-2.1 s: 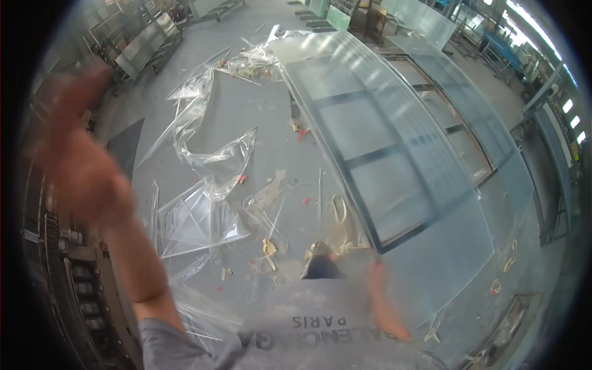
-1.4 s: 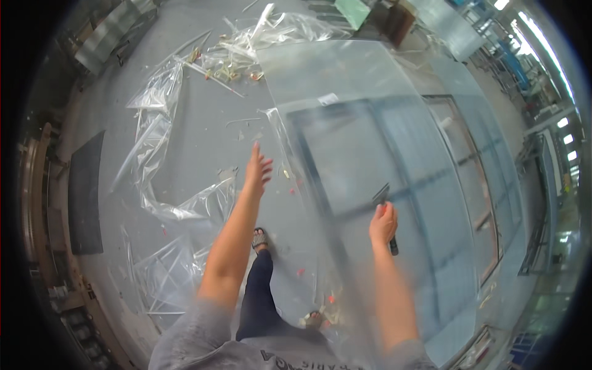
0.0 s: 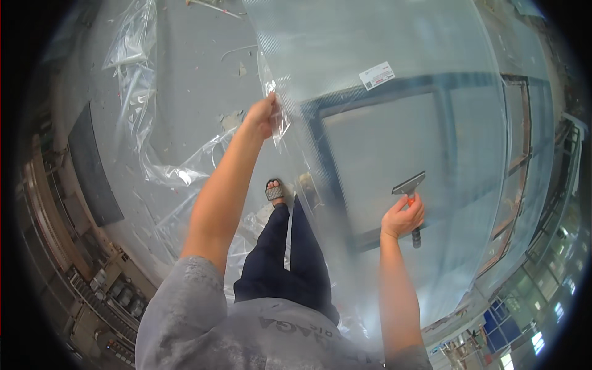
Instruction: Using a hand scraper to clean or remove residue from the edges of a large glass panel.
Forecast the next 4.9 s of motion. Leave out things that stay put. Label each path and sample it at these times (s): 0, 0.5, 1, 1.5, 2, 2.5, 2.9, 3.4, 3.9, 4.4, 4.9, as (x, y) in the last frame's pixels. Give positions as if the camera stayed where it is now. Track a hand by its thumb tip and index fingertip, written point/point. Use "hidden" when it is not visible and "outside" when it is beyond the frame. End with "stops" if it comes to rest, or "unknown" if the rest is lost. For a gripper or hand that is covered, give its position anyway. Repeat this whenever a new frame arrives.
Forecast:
hand scraper with orange and black handle: (412, 203) (413, 204) (410, 202) (411, 200) (411, 193) (403, 188) (390, 187) (415, 191) (415, 195) (418, 230) (416, 222)
clear plastic film sheet: (282, 125) (278, 123) (291, 153) (297, 149) (310, 148) (277, 141) (258, 147) (289, 157) (288, 183) (294, 203) (286, 217)
left hand: (282, 95)/(290, 104) (272, 104)/(284, 119) (290, 116)/(302, 123) (286, 118)/(296, 126) (301, 153)/(311, 154) (297, 163)/(275, 135) (285, 189)/(290, 180) (309, 206)/(307, 200) (314, 230)/(316, 225) (322, 252)/(325, 248) (322, 264)/(330, 267)
right hand: (406, 196)/(415, 193) (409, 197)/(417, 195) (406, 196)/(414, 194) (404, 193)/(414, 190) (403, 185)/(412, 184) (400, 184)/(406, 184) (387, 180)/(393, 181) (408, 186)/(416, 184) (408, 187)/(416, 187) (409, 190)/(415, 190) (334, 281)/(347, 276)

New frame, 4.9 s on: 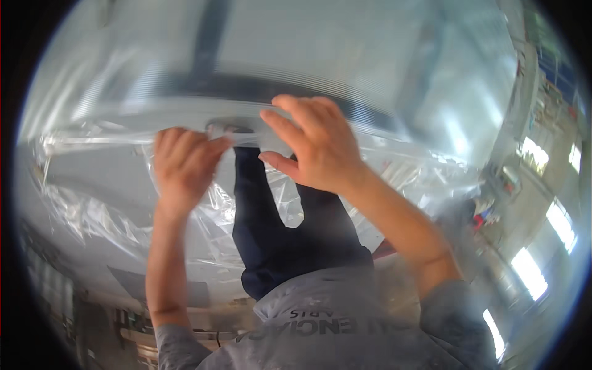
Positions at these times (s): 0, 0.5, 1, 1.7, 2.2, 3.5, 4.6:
clear plastic film sheet: (240, 139) (313, 128) (342, 144) (389, 149) (405, 153) (434, 156) (445, 158)
left hand: (222, 149)/(222, 143) (285, 130)/(283, 125) (334, 151)/(340, 146) (376, 154)/(379, 150) (386, 149)/(390, 146) (424, 157)/(426, 159) (444, 160)/(446, 161)
right hand: (267, 147)/(269, 118) (343, 134)/(346, 127) (337, 157)/(345, 157) (395, 154)/(403, 153) (419, 170)/(419, 166) (440, 166)/(445, 157) (448, 163)/(451, 160)

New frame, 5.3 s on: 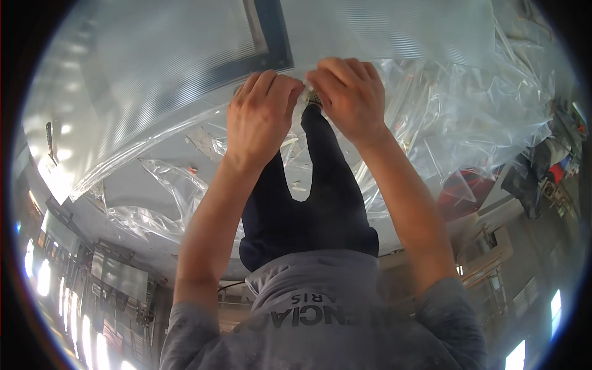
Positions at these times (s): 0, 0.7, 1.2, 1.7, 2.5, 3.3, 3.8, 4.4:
clear plastic film sheet: (259, 92) (252, 93) (219, 123) (146, 129) (108, 152) (105, 172) (103, 153) (100, 169)
left hand: (295, 87)/(296, 82) (155, 126)/(176, 109) (167, 123)/(186, 102) (180, 112)/(187, 105) (110, 150)/(117, 136) (98, 181)/(110, 164) (93, 164)/(99, 155) (91, 177)/(96, 170)
right hand: (317, 81)/(314, 76) (378, 64)/(356, 58) (292, 69)/(300, 58) (401, 62)/(393, 66) (404, 19)/(386, 19) (420, 25)/(437, 31) (81, 94)/(84, 90) (77, 100)/(82, 94)

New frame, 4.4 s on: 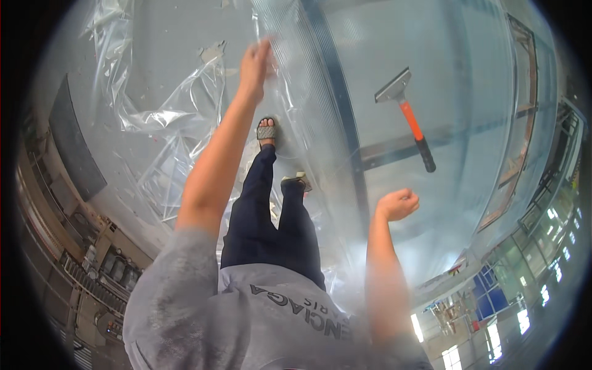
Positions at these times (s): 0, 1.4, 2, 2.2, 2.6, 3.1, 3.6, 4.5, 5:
clear plastic film sheet: (282, 88) (332, 192) (337, 224) (345, 220) (345, 234) (353, 253) (348, 240) (273, 57) (273, 57)
left hand: (265, 43)/(271, 52) (339, 152)/(337, 153) (336, 212)/(342, 215) (344, 205)/(344, 205) (344, 228)/(343, 227) (354, 242)/(353, 234) (357, 246)/(358, 240) (291, 263)/(285, 258) (315, 160)/(312, 151)
right hand: (411, 191)/(408, 193) (407, 187)/(406, 189) (412, 242)/(420, 243) (408, 249)/(419, 248) (411, 247)/(422, 245) (407, 247)/(420, 245) (407, 241)/(420, 239) stops

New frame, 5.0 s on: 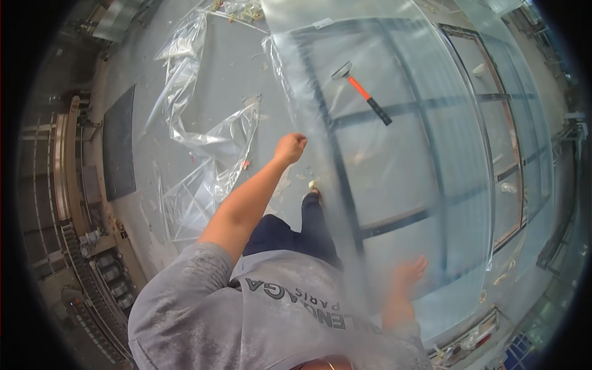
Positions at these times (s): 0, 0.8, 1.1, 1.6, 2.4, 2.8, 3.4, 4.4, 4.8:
hand scraper with orange and black handle: (361, 91) (355, 77) (345, 100) (316, 233) (338, 250) (339, 251) (326, 258) hidden hidden
large ribbed glass panel: (398, 153) (398, 153) (398, 153) (398, 153) (406, 151) (401, 148) (396, 155) (386, 136) (385, 127)
left hand: (305, 141)/(304, 138) (199, 102)/(195, 101) (222, 101)/(223, 103) (292, 84)/(290, 90) (299, 87)/(300, 97) (303, 80)/(307, 91) (282, 90)/(287, 104) (295, 84)/(294, 103) (287, 67)/(295, 85)
right hand: (409, 258)/(422, 252) (368, 117)/(384, 103) (342, 126)/(348, 125) (326, 232)/(319, 223) (342, 248)/(341, 238) (350, 249)/(350, 237) (335, 257)/(334, 246) (323, 244)/(325, 243) (315, 223)/(326, 230)

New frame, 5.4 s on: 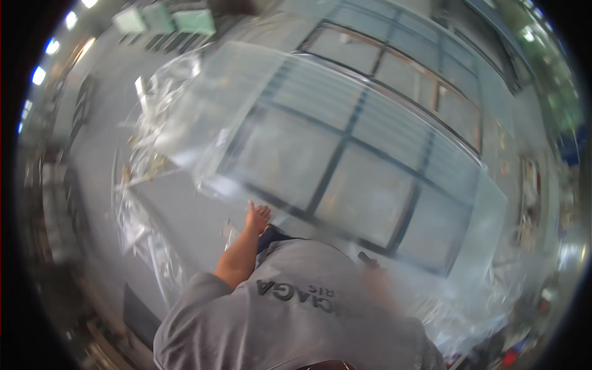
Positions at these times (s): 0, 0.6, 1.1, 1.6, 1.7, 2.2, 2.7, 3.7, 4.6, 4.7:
hand scraper with orange and black handle: (370, 263) (377, 267) (386, 272) (355, 321) (349, 322) (344, 338) (385, 342) (444, 340) (472, 321) (467, 322)
clear plastic film sheet: (231, 192) (231, 192) (231, 193) (218, 191) (229, 186) (229, 186) hidden hidden hidden hidden
left hand: (248, 200)/(263, 204) (204, 182)/(219, 189) (237, 186)/(236, 180) (223, 191)/(227, 186) (229, 196)/(231, 191) (318, 231)/(310, 231) (338, 216)/(330, 217) (393, 271)/(401, 269) (393, 284)/(390, 281) (405, 285)/(405, 283)
right hand: (382, 273)/(376, 268) (397, 252)/(394, 255) (371, 273)/(375, 277) (348, 316)/(343, 321) (340, 318)/(334, 323) (342, 333)/(334, 333) (325, 337)/(320, 336) (439, 338)/(435, 338) (470, 320)/(467, 320) (465, 321)/(462, 322)

